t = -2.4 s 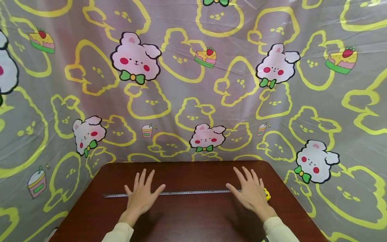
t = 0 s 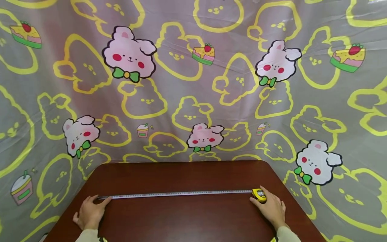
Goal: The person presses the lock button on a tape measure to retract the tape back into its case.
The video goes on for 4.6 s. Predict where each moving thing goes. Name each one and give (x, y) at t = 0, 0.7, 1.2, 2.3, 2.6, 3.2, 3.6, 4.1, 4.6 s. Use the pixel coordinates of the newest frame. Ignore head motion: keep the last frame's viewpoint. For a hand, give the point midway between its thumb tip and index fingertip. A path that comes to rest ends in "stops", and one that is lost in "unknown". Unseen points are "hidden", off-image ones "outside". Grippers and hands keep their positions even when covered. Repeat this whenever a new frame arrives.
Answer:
yellow tape measure: (259, 195) (262, 195) (262, 193) (275, 183) (278, 179) (282, 176) stops
left hand: (103, 198) (101, 197) (100, 196) (97, 186) (96, 181) (98, 175) (96, 173) stops
right hand: (256, 192) (258, 193) (259, 191) (270, 180) (272, 177) (275, 172) stops

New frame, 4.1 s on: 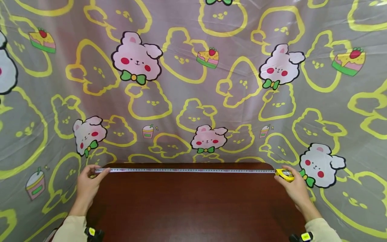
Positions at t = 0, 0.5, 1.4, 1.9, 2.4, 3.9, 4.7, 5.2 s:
yellow tape measure: (285, 175) (283, 174) (281, 174) (280, 174) (277, 174) (270, 175) (266, 176) (264, 177)
left hand: (104, 169) (102, 171) (104, 170) (105, 169) (106, 169) (115, 171) (118, 171) (121, 171)
right hand: (280, 171) (278, 172) (277, 171) (275, 171) (271, 171) (265, 174) (260, 175) (258, 175)

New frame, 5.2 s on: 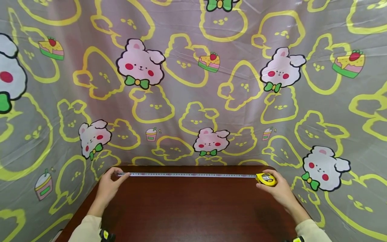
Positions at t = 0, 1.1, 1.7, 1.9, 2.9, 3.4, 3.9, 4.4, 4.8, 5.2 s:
yellow tape measure: (266, 179) (260, 180) (259, 181) (258, 181) (254, 183) (253, 183) (250, 184) (249, 183) (247, 183) (245, 182)
left hand: (125, 173) (132, 176) (137, 177) (137, 177) (144, 179) (146, 179) (149, 179) (149, 180) (151, 180) (153, 179)
right hand: (260, 178) (255, 180) (253, 180) (253, 180) (248, 182) (247, 183) (245, 184) (242, 183) stops

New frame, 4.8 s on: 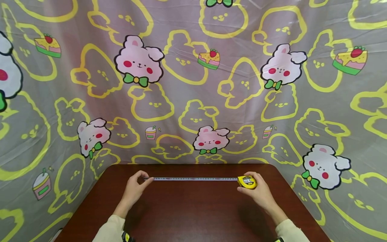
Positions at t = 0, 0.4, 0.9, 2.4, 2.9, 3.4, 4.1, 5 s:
yellow tape measure: (247, 182) (245, 181) (244, 181) (238, 182) (237, 183) (233, 183) (229, 183) (224, 185)
left hand: (151, 179) (153, 178) (156, 178) (167, 179) (170, 179) (173, 179) (180, 180) (185, 182)
right hand: (241, 181) (240, 182) (238, 181) (232, 183) (231, 184) (228, 184) (224, 184) (218, 185)

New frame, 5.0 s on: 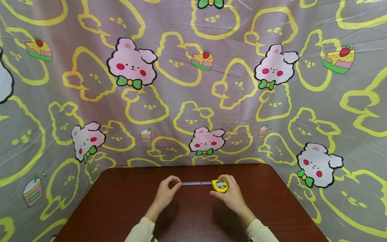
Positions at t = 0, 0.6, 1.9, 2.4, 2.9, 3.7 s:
yellow tape measure: (220, 186) (216, 186) (203, 189) (202, 190) (203, 189) (202, 200)
left hand: (181, 184) (185, 184) (193, 185) (195, 185) (192, 184) (187, 184)
right hand: (214, 186) (210, 186) (197, 190) (196, 191) (197, 190) (197, 201)

